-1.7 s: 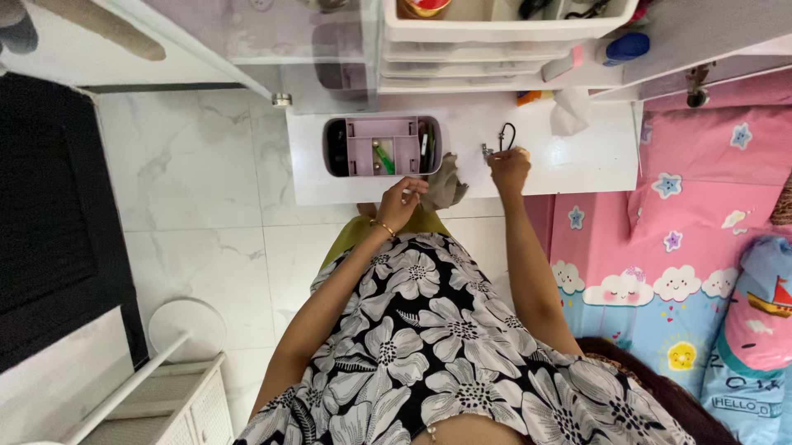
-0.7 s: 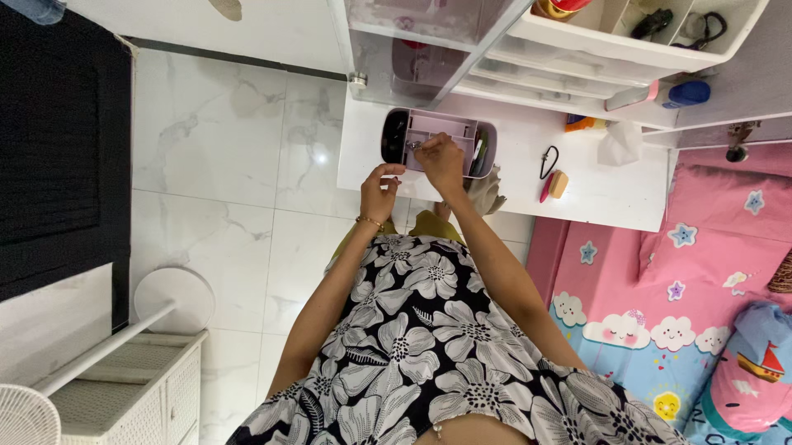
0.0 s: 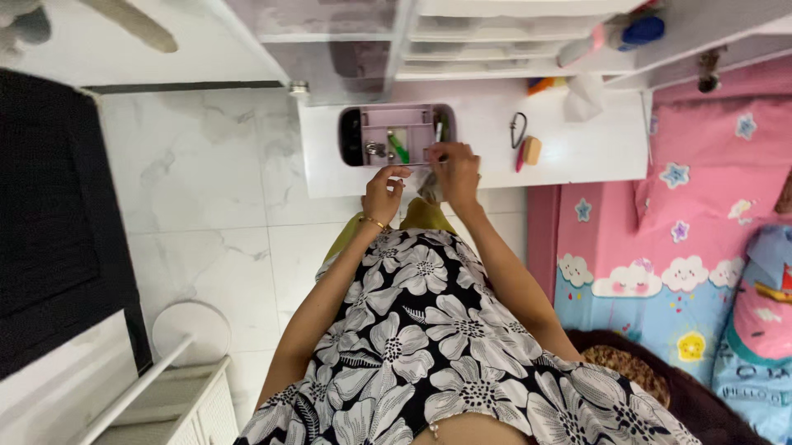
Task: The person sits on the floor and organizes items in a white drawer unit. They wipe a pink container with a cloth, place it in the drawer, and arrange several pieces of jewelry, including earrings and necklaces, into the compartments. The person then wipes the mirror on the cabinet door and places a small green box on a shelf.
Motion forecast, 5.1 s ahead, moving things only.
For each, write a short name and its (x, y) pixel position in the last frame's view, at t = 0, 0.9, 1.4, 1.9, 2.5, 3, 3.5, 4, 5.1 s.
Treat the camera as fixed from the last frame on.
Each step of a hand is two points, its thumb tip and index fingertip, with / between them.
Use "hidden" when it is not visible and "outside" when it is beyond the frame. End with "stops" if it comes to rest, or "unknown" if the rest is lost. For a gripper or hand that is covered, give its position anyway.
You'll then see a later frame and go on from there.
beige makeup sponge: (532, 151) (531, 152) (410, 115) (369, 139) (378, 135) (369, 113) (375, 108) stops
slim hot-pink clip: (520, 157) (520, 157) (520, 157) (520, 157) (520, 157) (520, 157) (520, 157) (511, 160) (408, 146)
left hand: (400, 182)/(406, 171) (428, 182)/(439, 172) (392, 179)/(399, 164) (372, 145)/(373, 139) (382, 149)/(373, 123) (368, 166)/(363, 140) (381, 171)/(387, 148) (423, 180)/(437, 166) (363, 180)/(373, 164)
right hand: (432, 157)/(433, 151) (529, 145)/(536, 147) (426, 114)/(424, 103) (392, 152)/(384, 138) (395, 136)/(391, 118) (392, 122)/(390, 105) (418, 123)/(418, 114) (505, 164)/(517, 154) (416, 160)/(423, 147)

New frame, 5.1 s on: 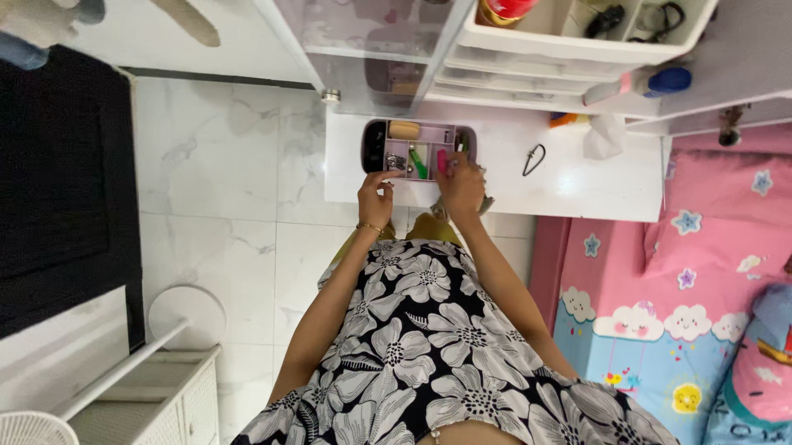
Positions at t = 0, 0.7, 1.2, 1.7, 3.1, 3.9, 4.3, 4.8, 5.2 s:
slim hot-pink clip: (442, 162) (459, 146) stops
black hair tie: (535, 158) (535, 150) (506, 147) (425, 157) (459, 146) stops
lilac compartment organizer: (418, 150) (418, 150) (418, 150) (418, 150) (435, 148) (441, 145) (439, 135) stops
grey cleaning cloth: (455, 206) (455, 206) (455, 206) (455, 206) (457, 208) (448, 211) (456, 217) (469, 238) (497, 232)
small pink plastic drawer: hidden hidden hidden hidden hidden (437, 185) (439, 190) (441, 207) (456, 197)
bunch of jewelry packets and trinkets: hidden hidden hidden hidden hidden (432, 185) (439, 187) (442, 208) (456, 197)
left hand: (387, 188)/(398, 173) (422, 193)/(436, 180) (419, 189)/(432, 176) (394, 187)/(405, 175) (389, 176)/(377, 149) (410, 168)/(374, 148) (429, 192)/(407, 164) (425, 220)/(415, 191) (433, 220)/(423, 182)
right hand: (440, 173)/(449, 161) (518, 160)/(530, 159) (509, 157)/(514, 159) (425, 168)/(432, 167) (463, 199)/(468, 184) (444, 206)/(450, 191) (453, 219)/(456, 202) (467, 241)/(469, 223) (499, 222)/(515, 216)

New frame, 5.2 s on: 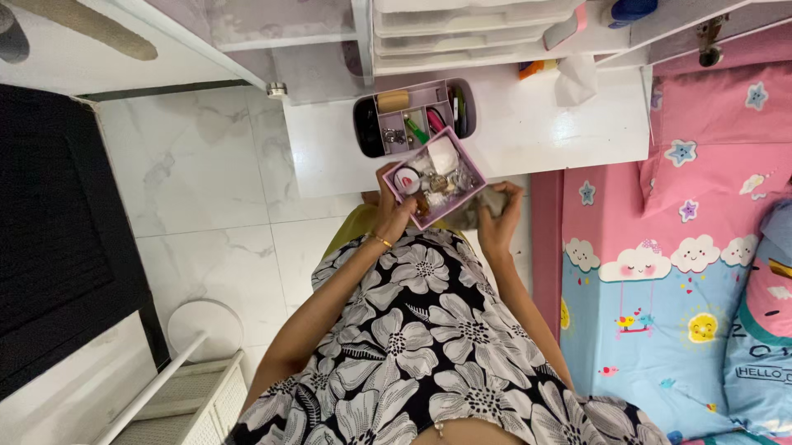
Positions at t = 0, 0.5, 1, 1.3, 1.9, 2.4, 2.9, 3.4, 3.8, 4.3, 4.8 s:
grey cleaning cloth: (475, 210) (430, 218) (493, 153) (506, 143) (583, 83) stops
small pink plastic drawer: (433, 178) (420, 154) (418, 165) (418, 163) (454, 162) (486, 170) (511, 140) (538, 101) (529, 92) (521, 92) (540, 94)
bunch of jewelry packets and trinkets: (433, 178) (419, 158) (414, 167) (415, 165) (458, 161) (495, 166) (525, 135) (548, 88) (538, 81) (528, 84) (520, 86)
left hand: (413, 205)/(398, 167) (398, 178)/(380, 147) (391, 188)/(378, 155) (393, 187)/(379, 151) (434, 176)/(420, 139) (425, 175)/(416, 159) (454, 181)/(456, 168) (494, 121)/(488, 110) (498, 109)/(487, 92) (494, 112)/(481, 104) (502, 119)/(474, 102)
right hand: (481, 198)/(496, 190) (425, 217)/(437, 201) (500, 149)/(512, 143) (516, 135)/(530, 127) (486, 148)/(491, 129) (510, 172)/(512, 152) (531, 145)/(547, 128) (530, 114)/(567, 90) (515, 118)/(551, 79) (509, 119)/(536, 79) (523, 121)/(559, 85)

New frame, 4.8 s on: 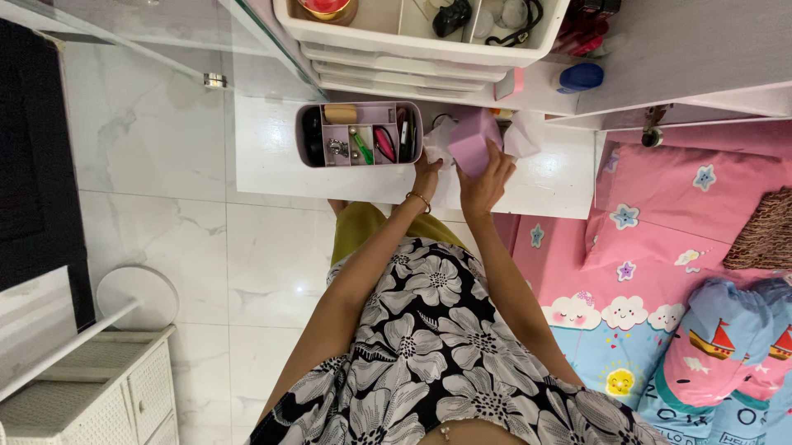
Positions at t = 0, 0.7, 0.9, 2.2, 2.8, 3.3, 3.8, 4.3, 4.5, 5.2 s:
grey cleaning cloth: (490, 147) (490, 147) (490, 147) (490, 147) (477, 176) (396, 249) (312, 201) (163, 313) (169, 302) (269, 253)
small pink plastic drawer: (474, 142) (483, 175) (503, 199) (430, 214) (361, 186) (347, 161) (328, 171) (318, 177) (321, 179) (337, 195)
bunch of jewelry packets and trinkets: (439, 136) (436, 155) stops
left hand: (443, 157)/(421, 135) (430, 175)/(427, 160) (414, 191)/(422, 181) (408, 180)/(434, 203) (307, 159)/(344, 152) (286, 147)/(331, 122) (296, 199)/(321, 108) (241, 170)/(293, 105) (251, 172)/(302, 107) (276, 190)/(321, 120)
right hand: (457, 164)/(490, 138) (499, 189)/(518, 172) (526, 205)/(534, 197) (458, 201)/(456, 194) (512, 176)/(514, 161) (484, 192)/(508, 169) (340, 158)/(343, 144) (297, 239)/(278, 230) (284, 204)/(271, 179) (346, 189)/(353, 154)

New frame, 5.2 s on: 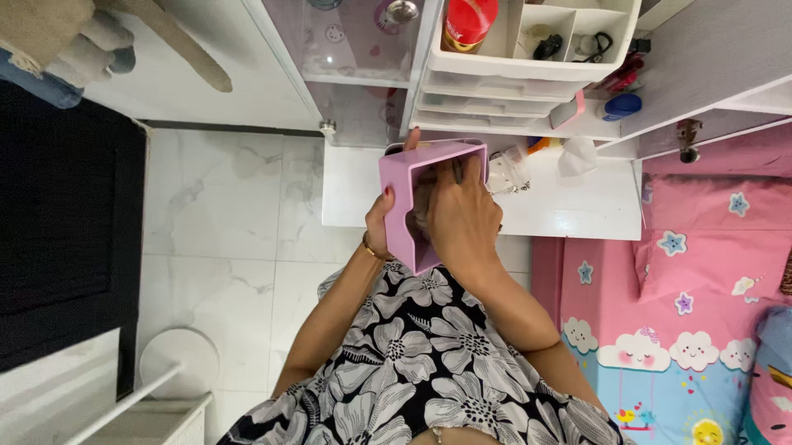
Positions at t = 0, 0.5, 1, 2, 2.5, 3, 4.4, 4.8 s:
grey cleaning cloth: (427, 200) (421, 196) (431, 194) (421, 188) (428, 190) (424, 218) (429, 209) (451, 238)
small pink plastic drawer: (429, 198) (431, 187) (432, 185) (425, 168) (432, 174) (443, 183) (418, 142) (421, 148)
left hand: (387, 190)/(414, 143) (385, 173)/(415, 124) (400, 177)/(416, 127) (373, 164)/(410, 121) (381, 164)/(414, 133) (400, 177)/(441, 113) (400, 125)/(379, 86) (401, 135)/(377, 92)
right hand: (437, 192)/(444, 164) (424, 201)/(415, 179) (425, 199)/(445, 168) (425, 203)/(419, 174) (441, 170)/(439, 138) (435, 238)/(416, 227) (424, 230)/(414, 210) (456, 236)/(455, 217)

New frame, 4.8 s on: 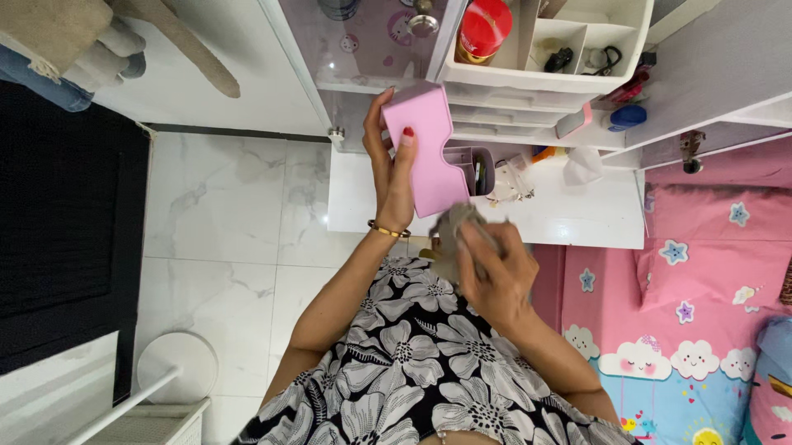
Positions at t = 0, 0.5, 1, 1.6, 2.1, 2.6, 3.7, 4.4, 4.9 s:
grey cleaning cloth: (455, 239) (441, 231) (438, 227) (457, 204) (450, 185) (463, 177) (491, 188) (488, 198) (442, 228)
small pink plastic drawer: (427, 148) (422, 138) (421, 134) (426, 140) (427, 137) (416, 137) (416, 205) (404, 199) (400, 213)
left hand: (408, 135)/(386, 93) (415, 136)/(379, 101) (414, 137)/(376, 103) (427, 144)/(395, 104) (434, 162)/(404, 117) (435, 176)/(395, 127) (406, 258)/(400, 149) (379, 167)/(377, 137) (386, 179)/(389, 158)
right hand: (459, 237)/(460, 218) (454, 221)/(452, 198) (452, 226)/(450, 200) (461, 203)/(459, 178) (448, 186)/(447, 159) (462, 174)/(462, 144) (492, 144)/(488, 137) (496, 157)/(488, 148) (427, 232)/(429, 212)

